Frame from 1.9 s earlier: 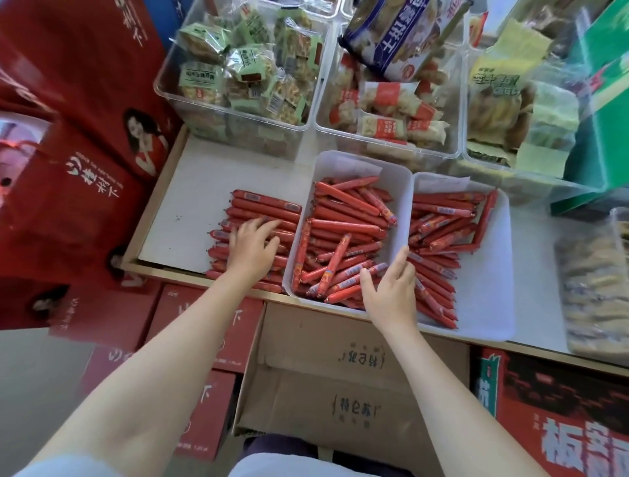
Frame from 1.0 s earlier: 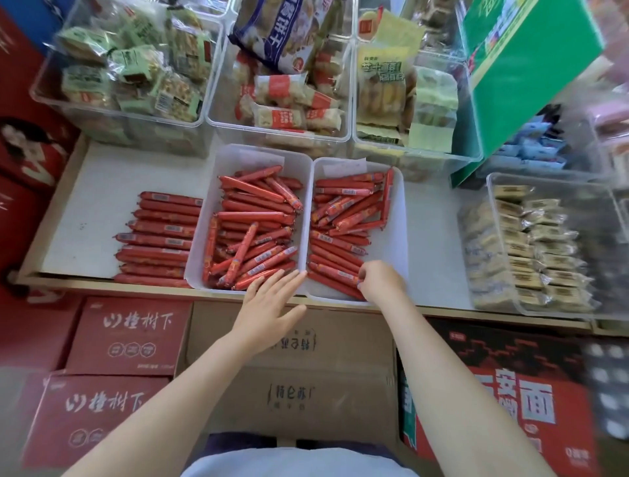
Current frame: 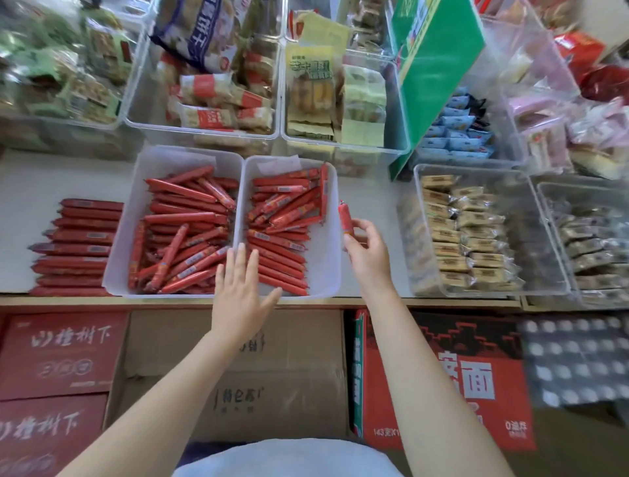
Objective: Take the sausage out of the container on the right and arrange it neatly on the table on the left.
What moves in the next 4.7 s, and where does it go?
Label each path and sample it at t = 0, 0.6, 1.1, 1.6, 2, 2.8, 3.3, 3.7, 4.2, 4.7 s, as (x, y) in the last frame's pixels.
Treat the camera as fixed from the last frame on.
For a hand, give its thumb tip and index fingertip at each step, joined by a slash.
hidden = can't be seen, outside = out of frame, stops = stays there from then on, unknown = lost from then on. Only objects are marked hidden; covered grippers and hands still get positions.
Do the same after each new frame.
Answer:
red sausage stick: (347, 221) (361, 288) (369, 284) stops
red sausage stick: (280, 285) (280, 285) (277, 284) (276, 265) (351, 235) (369, 272) stops
red sausage stick: hidden hidden hidden hidden (287, 265) (287, 265) (290, 267) (312, 236) (375, 239) (359, 247)
left hand: (279, 286)/(253, 252) (292, 290)/(246, 249) (274, 291)/(244, 249) (270, 292)/(243, 249) (283, 285)/(263, 251) (288, 262)/(288, 255) (291, 268)/(290, 261) (304, 237)/(303, 234) (273, 278)/(247, 247) (281, 293)/(253, 249)
right hand: (348, 237)/(347, 227) (368, 270)/(359, 263) (284, 280)/(283, 281) (281, 268)/(287, 266) (361, 223)/(363, 224) (336, 229)/(343, 224) (336, 230)/(342, 229) (344, 227)/(337, 225) (372, 245)/(374, 247) (327, 239)/(323, 236)

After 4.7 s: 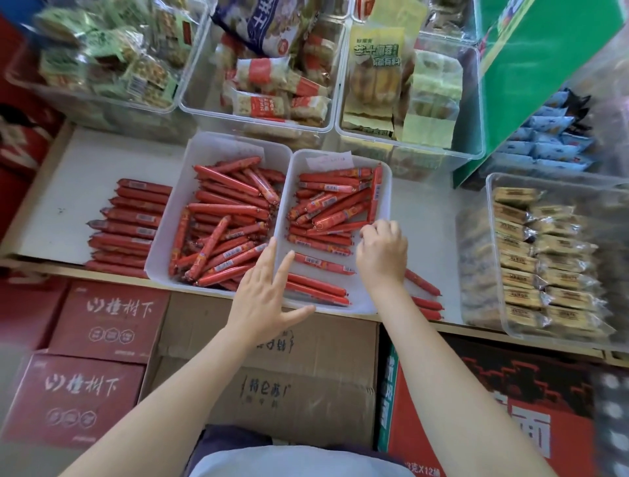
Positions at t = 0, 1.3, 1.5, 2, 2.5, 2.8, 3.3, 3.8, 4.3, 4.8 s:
red sausage stick: (319, 246) (319, 246) (315, 243) (316, 253) (425, 232) (415, 266) (414, 239) stops
red sausage stick: hidden hidden hidden (338, 241) (338, 241) (338, 241) (329, 242) (359, 216) (400, 264) (411, 258)
left hand: (314, 302)/(290, 250) (325, 299)/(299, 251) stops
right hand: (371, 248)/(366, 245) (398, 239)/(391, 230) (334, 249)/(332, 240) (320, 262)/(331, 257) (415, 239)/(421, 229) (406, 253)/(404, 253) (326, 242)/(329, 235) (354, 211)/(351, 199) (405, 254)/(394, 246) (307, 264)/(314, 261)

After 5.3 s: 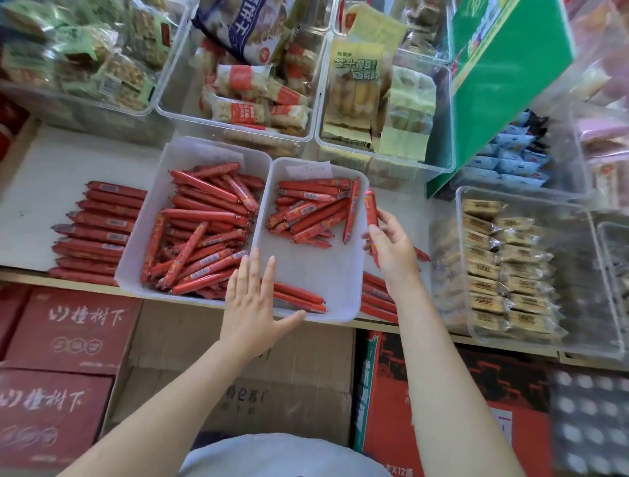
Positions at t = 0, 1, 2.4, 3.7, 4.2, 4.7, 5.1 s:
red sausage stick: (374, 226) (393, 248) stops
red sausage stick: (299, 303) (299, 303) (299, 303) (387, 251) hidden hidden hidden
red sausage stick: (320, 227) (320, 227) (320, 227) (320, 227) (320, 227) (325, 228) (326, 247)
left hand: (304, 308)/(267, 255) (306, 309)/(268, 255) (304, 309)/(267, 254) (303, 301)/(268, 251) (295, 282)/(270, 237) stops
right hand: (372, 227)/(371, 211) (362, 230)/(354, 225) (386, 248)/(379, 244) (388, 253)/(380, 241) (363, 219)/(355, 213) (312, 227)/(319, 227) (317, 255)/(327, 251)

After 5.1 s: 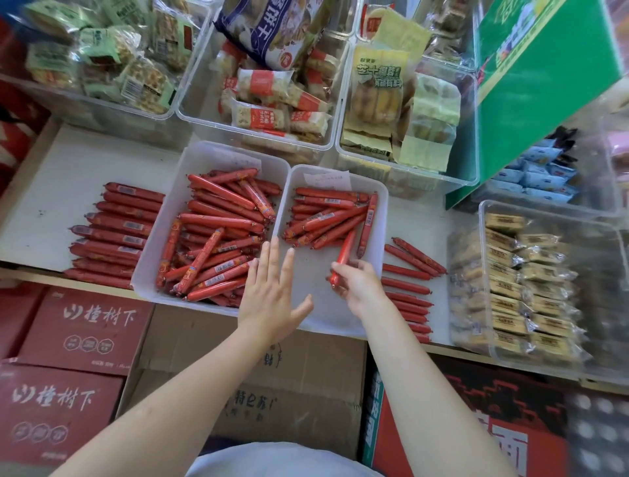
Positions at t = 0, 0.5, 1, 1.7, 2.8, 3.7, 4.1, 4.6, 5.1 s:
red sausage stick: (342, 258) (336, 276) (283, 282) (117, 217) hidden hidden hidden hidden hidden
red sausage stick: (339, 231) (339, 231) (339, 231) (339, 231) (339, 231) (262, 257) (100, 193) (141, 178) (141, 178)
left hand: (310, 293)/(287, 247) (292, 282)/(304, 254) (277, 296)/(276, 281) (134, 225)/(145, 208) (266, 294)/(269, 255) (257, 268)/(258, 241) (128, 205)/(137, 186) (164, 220)/(156, 193) (250, 290)/(250, 255)
right hand: (332, 265)/(342, 262) (340, 291)/(334, 294) (330, 250)/(303, 268) (229, 257)/(256, 241) (321, 251)/(317, 219) (278, 241)/(261, 253) (248, 248)/(283, 232) (247, 245)/(280, 229) (326, 255)/(336, 248)

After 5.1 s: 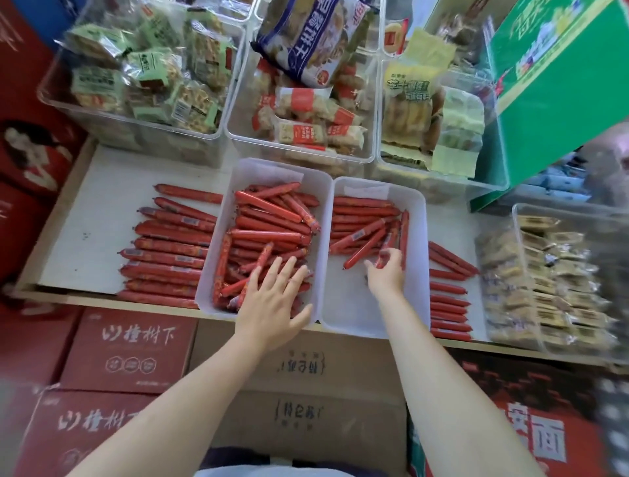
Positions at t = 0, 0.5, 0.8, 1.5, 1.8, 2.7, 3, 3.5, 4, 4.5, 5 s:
red sausage stick: (387, 248) (330, 268) (263, 280) (178, 220) (169, 218) (175, 221) stops
red sausage stick: (366, 248) (366, 248) (366, 248) (366, 248) (366, 248) (375, 246) (383, 282) (456, 259) (454, 282) (459, 285) (459, 285)
red sausage stick: (404, 236) (404, 236) (404, 236) (404, 236) (404, 236) (404, 236) (404, 236) (404, 236) (404, 236) (403, 229) (385, 273)
left hand: (309, 302)/(302, 267) (304, 296)/(303, 255) (255, 288)/(258, 268) (199, 229)/(198, 204) (190, 224)/(184, 208) (323, 310)/(323, 281) (325, 308)/(326, 275) (362, 305)/(338, 264) (360, 296)/(340, 256) stops
right hand: (370, 262)/(379, 255) (360, 288)/(352, 283) (314, 263)/(308, 258) (296, 263)/(325, 238) (301, 263)/(325, 238) (357, 266)/(355, 265) (396, 279)/(396, 278) (454, 258)/(449, 249) (430, 280)/(419, 276) (384, 240)/(390, 238) (379, 267)/(389, 260)

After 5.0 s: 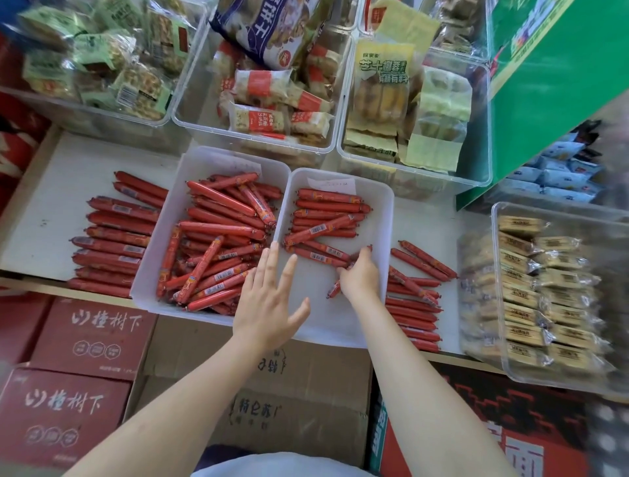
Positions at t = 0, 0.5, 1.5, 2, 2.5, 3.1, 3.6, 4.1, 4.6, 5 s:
red sausage stick: (349, 272) (383, 271) (417, 277) (417, 277) hidden hidden hidden hidden hidden hidden
red sausage stick: (323, 256) (323, 256) (323, 256) (322, 288) (424, 256) hidden hidden hidden hidden hidden
red sausage stick: (318, 230) (318, 230) (318, 230) (318, 230) (318, 230) (318, 230) (322, 243) (327, 268) (156, 304) (89, 209)
left hand: (307, 296)/(290, 254) (308, 297)/(284, 253) (302, 312)/(283, 261) (296, 332)/(275, 276) (332, 340)/(291, 260) (320, 338)/(293, 265) (317, 336)/(288, 268) (304, 305)/(287, 267) (155, 270)/(169, 269) (116, 202)/(121, 188)
right hand: (342, 267)/(355, 259) (389, 251)/(376, 243) (369, 274)/(354, 267) (320, 287)/(323, 285) (424, 260)/(424, 251) (391, 242)/(383, 232) (314, 245)/(312, 240) (329, 282)/(328, 268) (271, 261)/(276, 246) (254, 244)/(277, 248)

